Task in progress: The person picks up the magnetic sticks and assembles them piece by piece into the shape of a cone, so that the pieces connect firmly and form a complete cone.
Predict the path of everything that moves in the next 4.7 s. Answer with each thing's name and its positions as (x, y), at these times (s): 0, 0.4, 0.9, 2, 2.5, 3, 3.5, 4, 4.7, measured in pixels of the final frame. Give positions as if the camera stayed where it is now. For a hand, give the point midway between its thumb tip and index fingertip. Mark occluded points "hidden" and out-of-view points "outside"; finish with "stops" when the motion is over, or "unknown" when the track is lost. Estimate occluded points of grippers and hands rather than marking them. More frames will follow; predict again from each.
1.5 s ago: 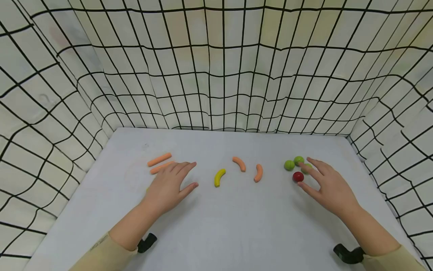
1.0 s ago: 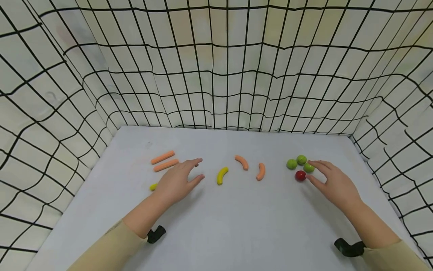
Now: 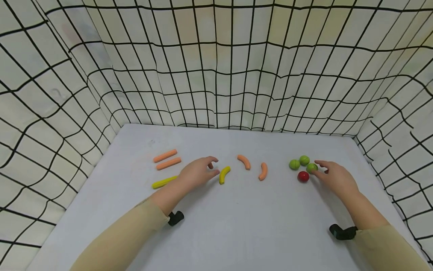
yellow curved magnetic stick: (223, 174) (225, 173) (225, 173) (225, 173) (224, 173) (223, 175) (225, 181) (230, 185) (233, 187)
green magnetic ball: (312, 168) (312, 168) (312, 167) (313, 161) (288, 163) (264, 171) (251, 181) (245, 184) (244, 185)
left hand: (211, 167) (215, 169) (219, 172) (217, 173) (216, 173) (215, 175) (218, 180) (223, 185) (225, 187)
right hand: (303, 168) (302, 168) (303, 168) (303, 162) (279, 163) (253, 172) (242, 181) (236, 184) (234, 185)

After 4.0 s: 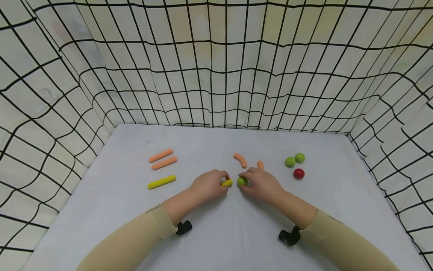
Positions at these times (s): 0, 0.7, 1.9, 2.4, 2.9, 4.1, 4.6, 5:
yellow curved magnetic stick: (226, 184) (229, 186) (226, 195) stops
right hand: (232, 183) (230, 184) (232, 182) (229, 182) (232, 179) (253, 164) (250, 164) (249, 167)

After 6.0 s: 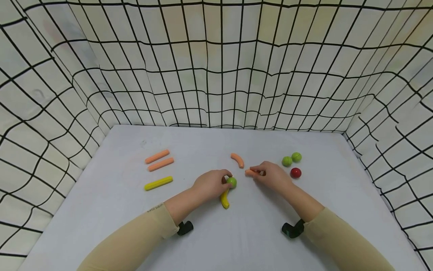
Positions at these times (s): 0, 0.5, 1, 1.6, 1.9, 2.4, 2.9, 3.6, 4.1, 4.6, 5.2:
yellow curved magnetic stick: (225, 199) (225, 199) (225, 199) (225, 199) (225, 199) (224, 198) (226, 200) (230, 206) (235, 209) stops
green magnetic ball: (232, 182) (232, 183) (232, 183) (232, 183) (232, 183) (232, 182) (231, 184) (229, 188) (229, 192) stops
orange curved magnetic stick: (252, 174) (246, 180) (244, 181) (243, 181) (244, 181) (246, 182) (244, 179) (239, 178) stops
left hand: (224, 182) (224, 181) (224, 181) (225, 181) (225, 181) (226, 180) (225, 182) (221, 187) (221, 191) (222, 191) (222, 179)
right hand: (242, 172) (237, 179) (235, 180) (233, 180) (234, 181) (240, 184) (238, 181) (234, 178) (231, 178) (231, 178) (241, 172)

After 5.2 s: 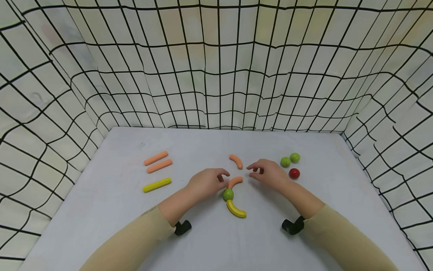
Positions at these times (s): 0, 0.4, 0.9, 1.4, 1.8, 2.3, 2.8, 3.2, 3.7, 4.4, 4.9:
green magnetic ball: (286, 162) (286, 162) (286, 162) (286, 162) (285, 162) (285, 161) (279, 159) (267, 165) (252, 175) (246, 178) (246, 180)
left hand: (220, 180) (225, 178) (228, 177) stops
right hand: (240, 173) (256, 164) (277, 160) (277, 160) (275, 161) (276, 162) (270, 160) (257, 165) (242, 176) (237, 180) (239, 180)

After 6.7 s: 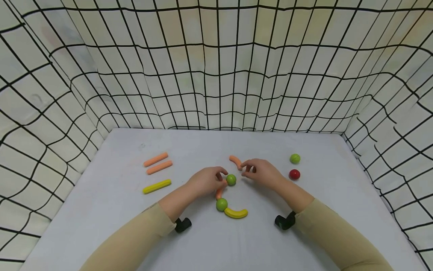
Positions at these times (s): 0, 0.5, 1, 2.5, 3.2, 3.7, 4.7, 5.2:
yellow curved magnetic stick: (235, 215) (235, 215) (235, 215) (235, 215) (235, 215) (235, 215) (246, 212) (249, 212)
green magnetic ball: (222, 204) (222, 204) (222, 204) (222, 204) (222, 204) (222, 204) (229, 210) (233, 213)
orange curved magnetic stick: (220, 190) (219, 193) (219, 193) (219, 193) (219, 193) (219, 193) (220, 198) (220, 201)
orange curved magnetic stick: (237, 161) (237, 161) (237, 161) (246, 173) (243, 178) (243, 178) (236, 176) (232, 176)
right hand: (233, 172) (231, 164) (227, 161) (239, 173) (236, 178) (235, 178) (226, 175) (224, 176)

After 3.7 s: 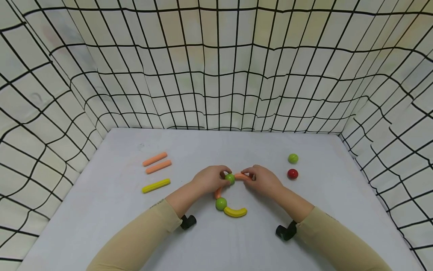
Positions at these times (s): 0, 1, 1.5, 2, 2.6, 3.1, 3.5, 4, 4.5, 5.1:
yellow curved magnetic stick: (235, 213) (245, 211) stops
green magnetic ball: (221, 203) (228, 209) (232, 212) stops
orange curved magnetic stick: (242, 177) (235, 175) (231, 176) (232, 176) (234, 175) stops
left hand: (223, 178) (217, 181) (215, 184) (218, 179) (225, 175) stops
right hand: (234, 177) (225, 175) (223, 175) (226, 174) (250, 159) (279, 153) (288, 155) (284, 158) (284, 158) (276, 155)

